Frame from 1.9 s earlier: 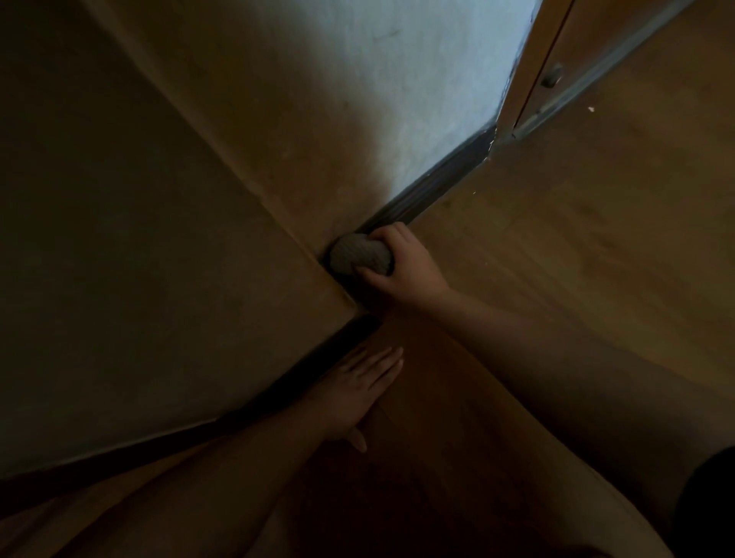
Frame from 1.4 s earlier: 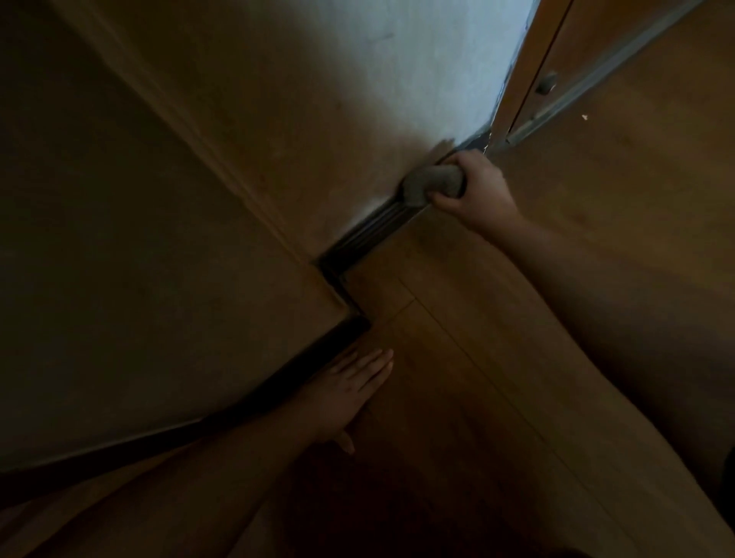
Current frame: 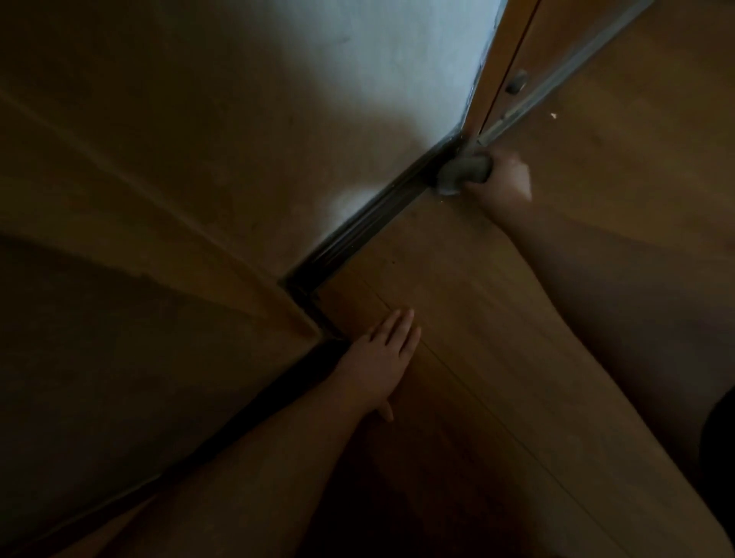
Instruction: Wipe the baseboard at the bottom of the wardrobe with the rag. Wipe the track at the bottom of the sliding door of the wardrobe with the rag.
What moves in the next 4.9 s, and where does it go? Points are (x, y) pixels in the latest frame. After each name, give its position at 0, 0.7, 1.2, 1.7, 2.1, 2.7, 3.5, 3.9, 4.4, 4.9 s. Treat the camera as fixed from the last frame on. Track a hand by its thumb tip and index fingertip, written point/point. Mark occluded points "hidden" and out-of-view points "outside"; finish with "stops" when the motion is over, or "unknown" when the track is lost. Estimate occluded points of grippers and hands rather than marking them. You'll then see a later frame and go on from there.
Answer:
gray textured rag: (463, 171) (427, 192) (374, 233) (326, 275) (382, 297) (356, 313) (632, 413) hidden hidden hidden
left hand: (389, 411)/(416, 318) (387, 405)/(416, 314) (390, 405)/(409, 337) (352, 433)/(366, 365) (352, 437)/(365, 368) (339, 443)/(364, 393) outside unknown
right hand: (461, 184)/(473, 158) (414, 203)/(436, 185) (361, 249)/(377, 222) (321, 296)/(328, 262) (379, 313)/(383, 285) (359, 329)/(360, 305) (603, 445)/(636, 362) unknown

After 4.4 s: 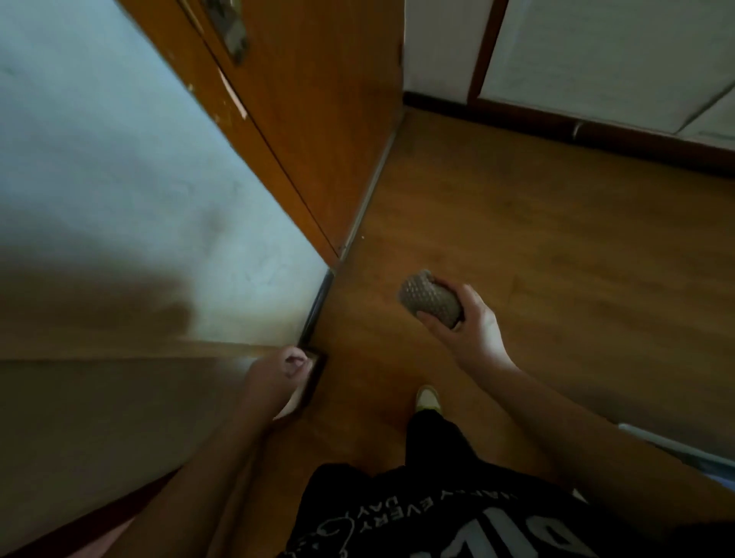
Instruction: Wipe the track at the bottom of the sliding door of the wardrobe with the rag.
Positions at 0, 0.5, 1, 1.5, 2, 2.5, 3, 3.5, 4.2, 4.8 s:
gray textured rag: (431, 299) (414, 189) (534, 87) outside outside outside outside (495, 16) (465, 95) (437, 100)
left hand: (310, 365)/(305, 364) (328, 241)/(326, 245) (394, 139)/(392, 148) (438, 60)/(431, 72) (428, 1)/(429, 3) outside (440, 6)/(436, 13) (422, 59)/(423, 55) (412, 138)/(417, 111) (416, 155)/(419, 130)
right hand: (421, 317)/(434, 280) (398, 216)/(419, 167) (514, 106)/(540, 68) (552, 16)/outside outside outside outside (482, 24)/(496, 12) (458, 97)/(469, 91) (431, 102)/(439, 97)

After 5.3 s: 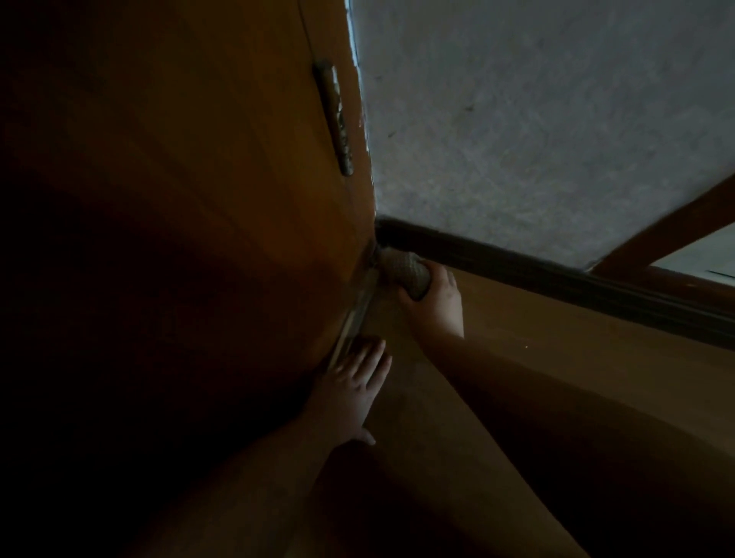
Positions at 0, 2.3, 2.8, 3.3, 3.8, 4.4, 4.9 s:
gray textured rag: (404, 272) (402, 248) (422, 239) (567, 281) (596, 312) (432, 264) (398, 248)
right hand: (397, 289)/(418, 262) (391, 258)/(416, 249) (410, 248)/(436, 244) (554, 290)/(581, 289) (579, 322)/(614, 299) (417, 274)/(443, 246) (386, 252)/(407, 238)

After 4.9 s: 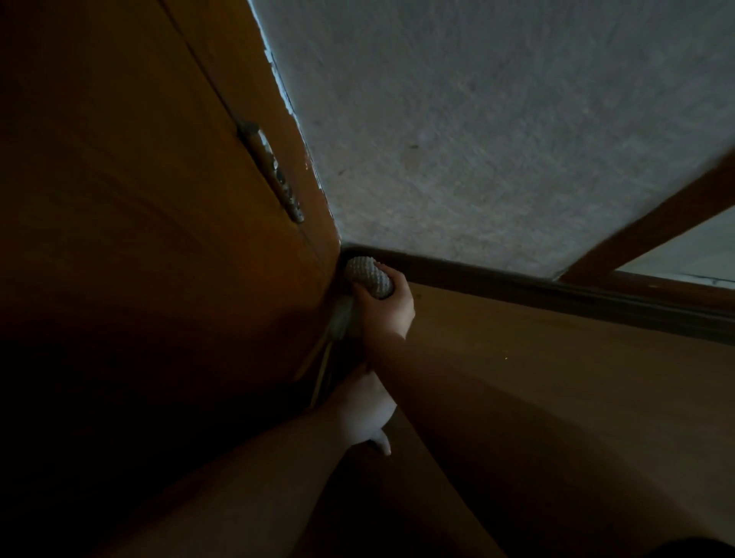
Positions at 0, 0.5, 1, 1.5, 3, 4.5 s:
gray textured rag: (369, 276) (474, 297) (682, 339) (589, 360) outside outside
right hand: (357, 281)/(377, 265) (460, 301)/(481, 286) (657, 340)/(688, 333) (570, 369)/(596, 343) outside outside

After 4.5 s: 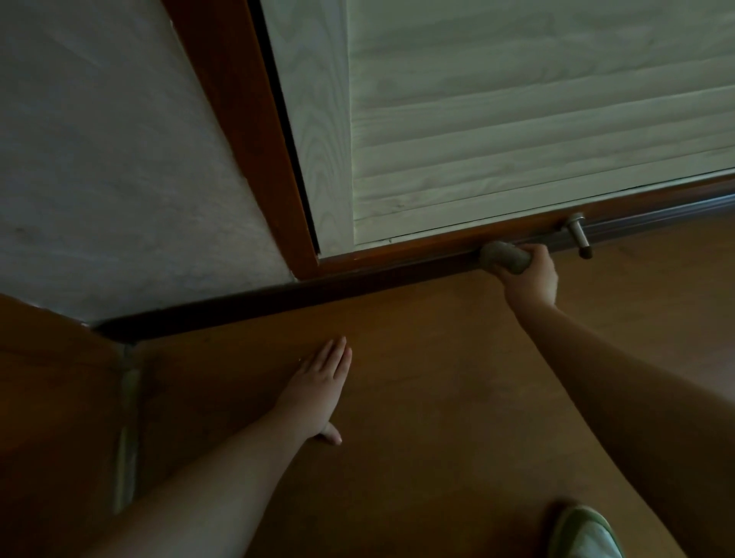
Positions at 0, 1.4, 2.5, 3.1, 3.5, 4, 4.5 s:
gray textured rag: (505, 257) (488, 251) (452, 307) (522, 268) (516, 271) (426, 275) (528, 252)
left hand: (340, 432)/(349, 341) (339, 433)/(347, 343) (408, 424)/(394, 327) (410, 424)/(392, 326) (410, 423)/(394, 326) (408, 422)/(391, 326) (407, 421)/(388, 324)
right hand: (491, 266)/(516, 250) (476, 262)/(495, 245) (444, 315)/(459, 295) (514, 277)/(531, 260) (504, 280)/(525, 267) (424, 288)/(435, 265) (523, 264)/(539, 248)

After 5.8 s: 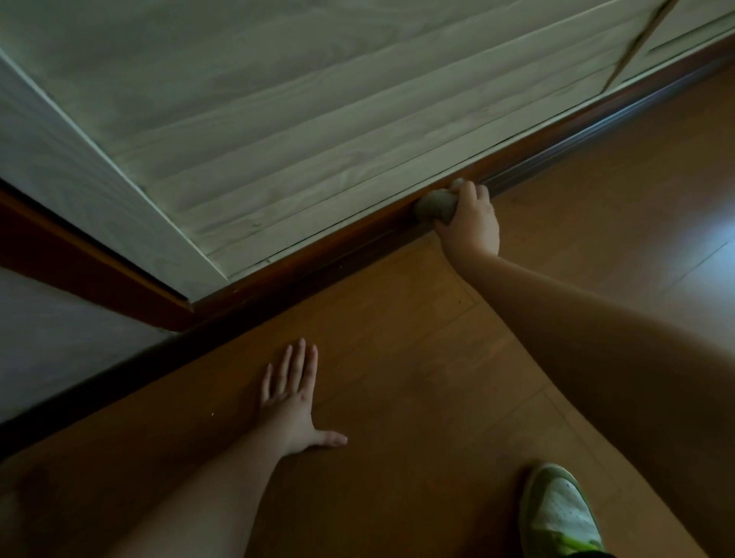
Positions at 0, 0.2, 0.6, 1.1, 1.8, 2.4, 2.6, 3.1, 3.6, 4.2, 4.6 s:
gray textured rag: (436, 206) (450, 234) (497, 291) (487, 289) (442, 240) (510, 206) (493, 226) (447, 233) (520, 192) (493, 189) (547, 157)
left hand: (350, 437)/(305, 342) (349, 436)/(306, 341) (358, 421)/(338, 347) (402, 328)/(397, 285) (392, 338)/(397, 292) (389, 338)/(393, 294) (389, 337)/(392, 293) (386, 340)/(387, 298) (389, 341)/(391, 297) (387, 340)/(390, 295) (391, 333)/(390, 296)
right hand: (438, 221)/(451, 190) (440, 245)/(460, 222) (481, 298)/(510, 275) (476, 297)/(498, 282) (438, 248)/(450, 231) (501, 212)/(519, 200) (480, 236)/(499, 216) (439, 239)/(453, 222) (507, 197)/(527, 184) (482, 195)/(497, 179) (537, 165)/(551, 151)

